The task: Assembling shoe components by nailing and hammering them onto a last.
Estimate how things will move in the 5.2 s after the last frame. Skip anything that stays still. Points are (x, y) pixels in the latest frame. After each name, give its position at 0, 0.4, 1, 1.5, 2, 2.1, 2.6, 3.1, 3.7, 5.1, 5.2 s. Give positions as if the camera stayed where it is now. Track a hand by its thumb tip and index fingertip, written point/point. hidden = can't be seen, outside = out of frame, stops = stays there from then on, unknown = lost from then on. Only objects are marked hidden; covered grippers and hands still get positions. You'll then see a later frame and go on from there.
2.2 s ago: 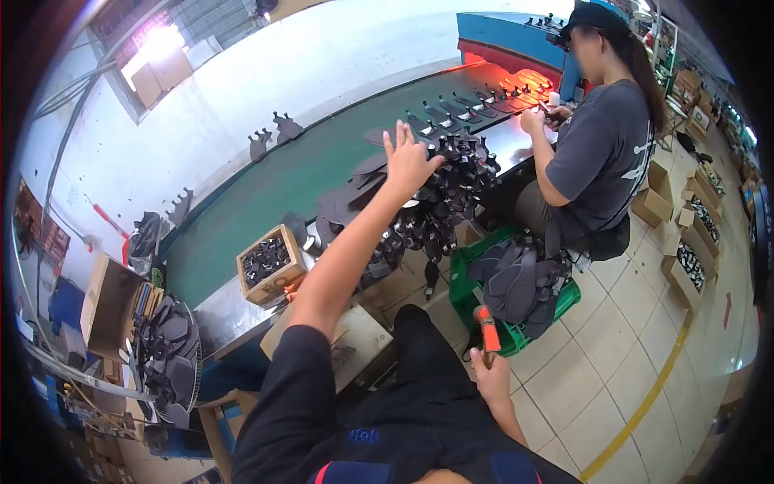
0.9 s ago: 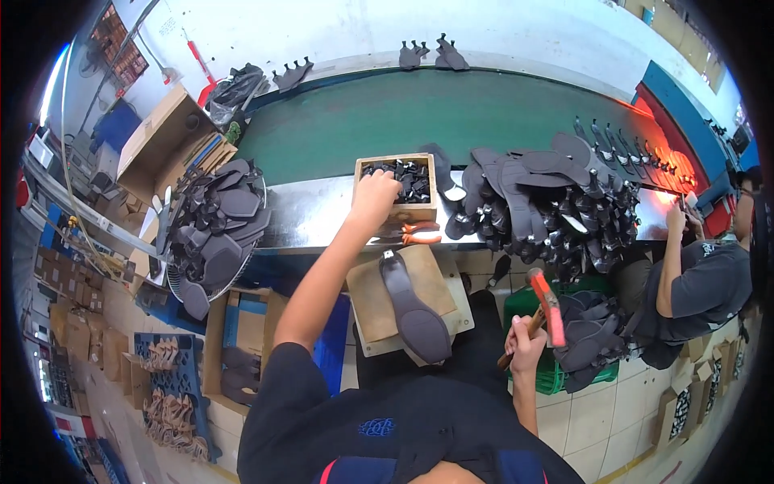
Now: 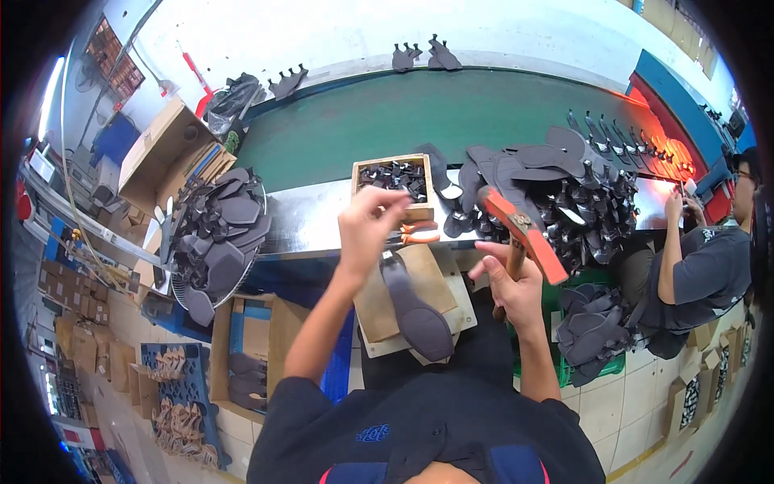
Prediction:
red-headed hammer with wooden handle: (519, 236) (511, 249) (434, 232) (365, 250) (400, 242) (401, 248) (407, 248) (427, 245) (459, 249) (411, 302) (411, 302)
dark heeled sole with rounded toe: (417, 311) (417, 311) (407, 310) (399, 324) (419, 324) (421, 326) (424, 324) (422, 324) (426, 321) (421, 425) (423, 430)
small black heel tip: (405, 202) (437, 279) hidden hidden (391, 271) (396, 271) (398, 268) (396, 269) (396, 270) (431, 374) (440, 379)
left hand: (405, 205)/(402, 194) (424, 300)/(427, 287) (382, 258)/(377, 247) (371, 274)/(370, 263) (400, 278)/(390, 267) (400, 281)/(391, 268) (401, 279)/(393, 265) (397, 278)/(396, 266) (403, 289)/(375, 247) (424, 388)/(444, 407) (429, 386)/(452, 403)
right hand: (491, 256)/(481, 250) (437, 286)/(433, 268) (429, 280)/(426, 263) (382, 284)/(378, 260) (398, 269)/(393, 257) (404, 268)/(399, 257) (407, 273)/(400, 259) (430, 276)/(428, 259) (446, 295)/(448, 273) (436, 385)/(424, 361) (442, 387)/(431, 364)

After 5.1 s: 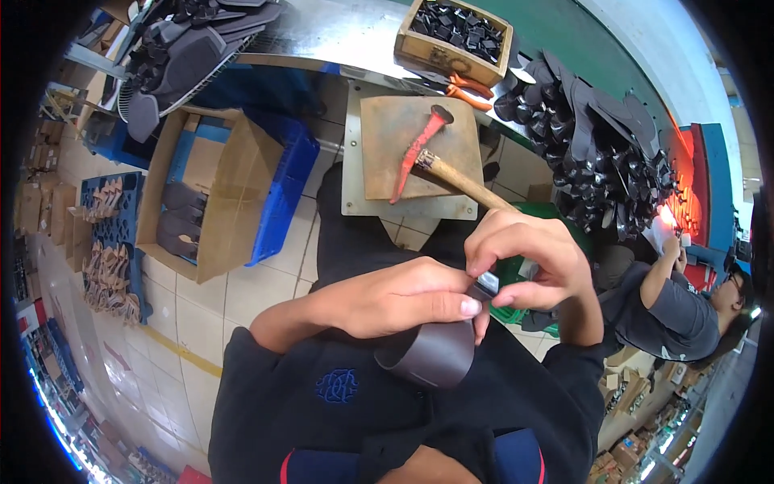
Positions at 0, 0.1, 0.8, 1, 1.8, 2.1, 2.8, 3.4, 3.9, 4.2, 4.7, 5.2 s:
red-headed hammer with wooden handle: (438, 166) (438, 166) (438, 166) (438, 166) (460, 194) (518, 290) (548, 243) (576, 184) (582, 172) (526, 94) (442, 117) (523, 112)
dark heeled sole with rounded toe: (435, 348) (437, 358) (308, 56) (294, 23) stops
dark heeled sole with square toe: hidden hidden hidden hidden hidden (480, 185) (497, 180) (497, 180) (497, 180) (445, 168) (444, 206) (450, 196)
small black heel tip: hidden hidden hidden hidden hidden hidden hidden (490, 51) (515, 160) (465, 96) (452, 108) (440, 120)
left hand: (479, 306)/(476, 333) (486, 305)/(486, 330) outside (574, 58)/(566, 28) (493, 19)/(520, 9) (440, 104)/(452, 83) (453, 42)/(450, 38) (490, 61)/(493, 52) (482, 163)/(502, 145) (462, 106)/(458, 80) (428, 130)/(424, 113) (439, 130)/(439, 113)
right hand: (498, 307)/(479, 264) (503, 312)/(484, 269) (537, 228)/(528, 221) (543, 248)/(534, 242) (481, 224)/(496, 221) (494, 279)/(500, 293) (517, 224)/(517, 244) (542, 172)/(532, 171) (523, 167)/(524, 151) (489, 119)/(489, 107) (450, 132)/(451, 107) (505, 148)/(513, 123)

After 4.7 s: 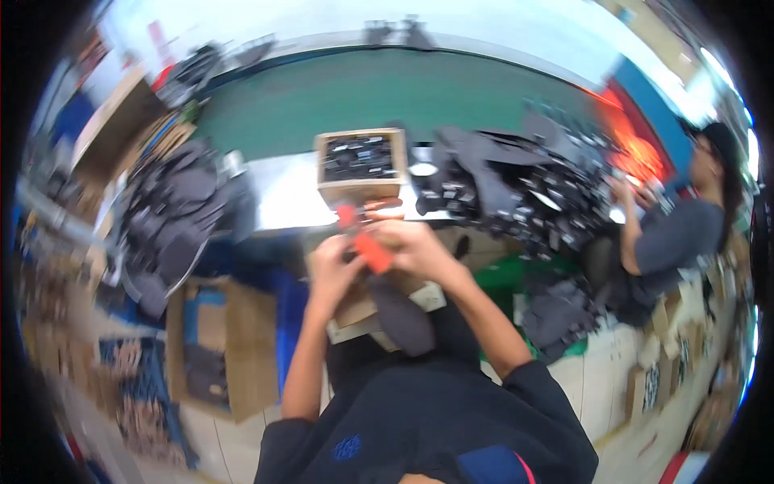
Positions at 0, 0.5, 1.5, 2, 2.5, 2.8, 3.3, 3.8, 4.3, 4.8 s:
red-headed hammer with wooden handle: (366, 246) (410, 219) (413, 250) (381, 286) stops
orange-handled pliers: (377, 211) (377, 211) (377, 211) (377, 211) (377, 211) (377, 211) (377, 211) (377, 211) (373, 208) (408, 203)
dark heeled sole with square toe: (398, 310) (396, 301) (396, 317) (388, 399) (400, 443) (407, 451) (415, 452) (402, 379) (390, 390) (379, 396)
small black heel tip: (374, 233) (370, 245) (376, 259) (412, 343) (447, 410) (456, 414) (466, 409) (397, 318) (389, 329) (376, 332)
left hand: (366, 256)/(358, 244) (372, 254)/(368, 239) (377, 266)/(372, 240) (411, 362)/(417, 371) (430, 425)/(442, 435) (436, 432)/(449, 431) (443, 436)/(454, 436) (403, 338)/(414, 343) (394, 349)/(407, 355) (384, 353)/(398, 356)
right hand: (379, 253)/(370, 234) (409, 252)/(408, 230) (417, 272)/(413, 245) (405, 316)/(388, 296) (451, 420)/(435, 397) (461, 422)/(444, 398) (461, 417)/(448, 393) (422, 260)/(415, 250) (389, 213)/(389, 204) (415, 219)/(414, 208)

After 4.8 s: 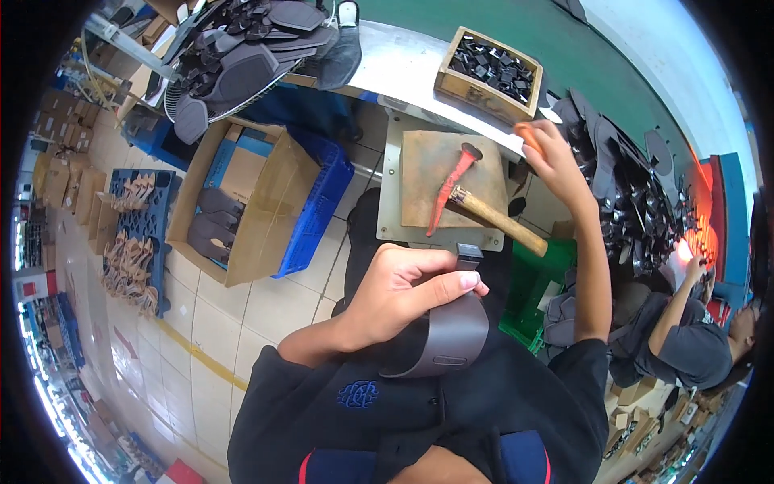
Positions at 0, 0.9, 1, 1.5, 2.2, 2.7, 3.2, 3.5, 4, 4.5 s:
red-headed hammer with wooden handle: (472, 203) (472, 203) (472, 203) (472, 203) (472, 203) (472, 203) (472, 203) (472, 203) (475, 208) (581, 300)
orange-handled pliers: (527, 136) (543, 280) (542, 280) (545, 283) (541, 298) (578, 201) (514, 52) (514, 64) (524, 69) (524, 69)
dark heeled sole with square toe: (452, 333) (458, 359) (458, 361) (466, 368) (458, 375) (455, 361) (402, 324) (396, 310) (417, 257) (356, 74)
small black heel tip: (469, 252) (478, 281) (480, 282) (488, 282) (478, 286) (478, 271) (415, 253) (407, 240) (418, 172) hidden
left hand: (472, 280)/(476, 289) (483, 295)/(484, 316) (483, 295)/(483, 317) (487, 299)/(486, 319) (479, 306)/(478, 326) (481, 286)/(482, 319) (426, 276)/(438, 300) (418, 261)/(428, 282) (430, 188)/(436, 184) (385, 14)/outside
right hand: (525, 155)/(526, 144) (568, 317)/(566, 293) (569, 315)/(568, 292) (578, 323)/(574, 296) (576, 341)/(571, 323) (574, 225)/(582, 215) (511, 60)/(518, 64) (514, 72)/(525, 71) (490, 243)/(509, 203) (541, 289)/(532, 290)

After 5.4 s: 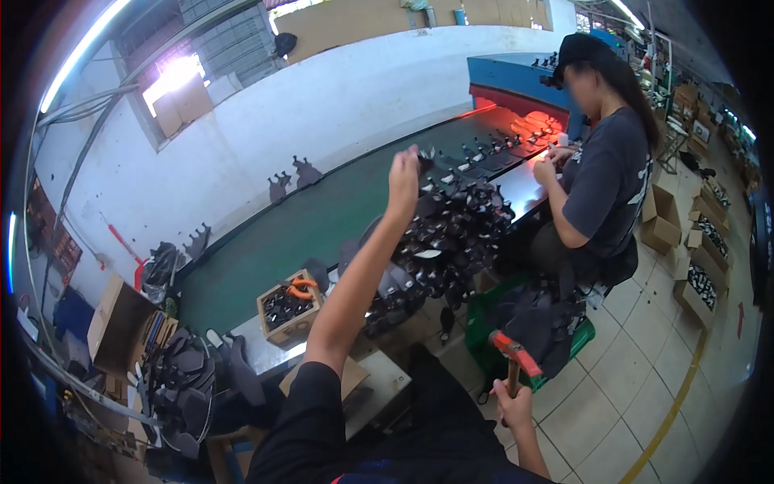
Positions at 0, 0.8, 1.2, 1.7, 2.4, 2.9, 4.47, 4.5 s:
red-headed hammer with wooden handle: (514, 363) (434, 343) (456, 348) (455, 339) (389, 308) (318, 320) (300, 353) (299, 355)
dark heeled sole with square toe: (422, 163) (339, 400) (324, 384) (326, 391) (326, 391) (326, 391) (338, 402) (339, 402)
small black heel tip: hidden hidden hidden hidden (277, 303) (313, 355) stops
left hand: (413, 152)/(419, 154) (297, 362)/(294, 351) (306, 350)/(304, 343) (290, 330)/(290, 323) (282, 305)/(279, 302) (306, 364)/(294, 350) (321, 365)/(314, 355) (321, 365)/(314, 355)
right hand: (496, 381)/(495, 394) (429, 364)/(435, 376) (435, 360)/(442, 368) (438, 357)/(443, 365) (370, 332)/(363, 327) (318, 360)/(316, 353) (338, 374)/(327, 352) (338, 374)/(327, 352)

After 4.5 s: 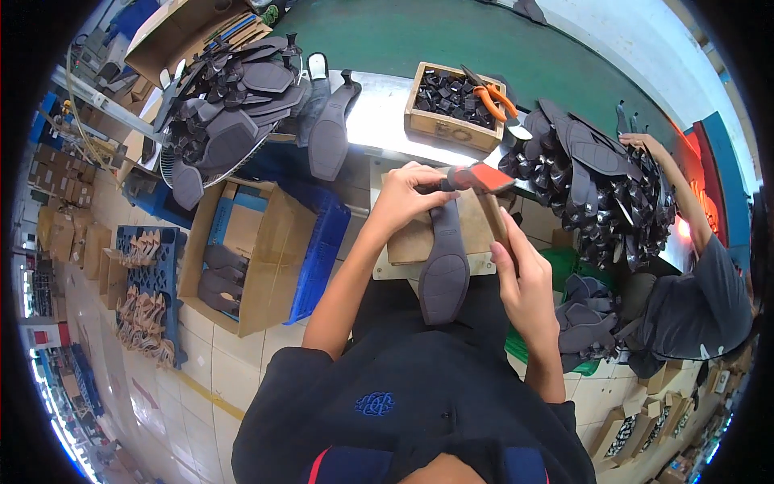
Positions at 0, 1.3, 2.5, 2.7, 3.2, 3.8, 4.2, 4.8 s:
red-headed hammer with wooden handle: (486, 194) (495, 174) (489, 185) (557, 199) (452, 208) (447, 230) (447, 230) (421, 229)
dark heeled sole with square toe: (444, 260) (443, 260) (444, 259) (445, 263) (447, 356) (462, 391) (470, 364) (323, 145)
small black heel tip: (446, 185) (446, 185) (446, 188) (450, 187) (464, 284) (484, 333) (485, 304) hidden
left hand: (451, 200)/(451, 181) (453, 199)/(450, 176) (439, 223)/(412, 153) (441, 220)/(432, 165) (457, 308)/(466, 301) (478, 349)/(490, 370) (473, 319)/(493, 330) (323, 119)/(318, 99)
right hand: (497, 248)/(504, 212) (486, 210)/(475, 200) (503, 246)/(512, 216) (527, 257)/(541, 219) (483, 237)/(477, 202) (514, 324)/(467, 337) (513, 292)/(472, 306) (471, 253)/(482, 230)

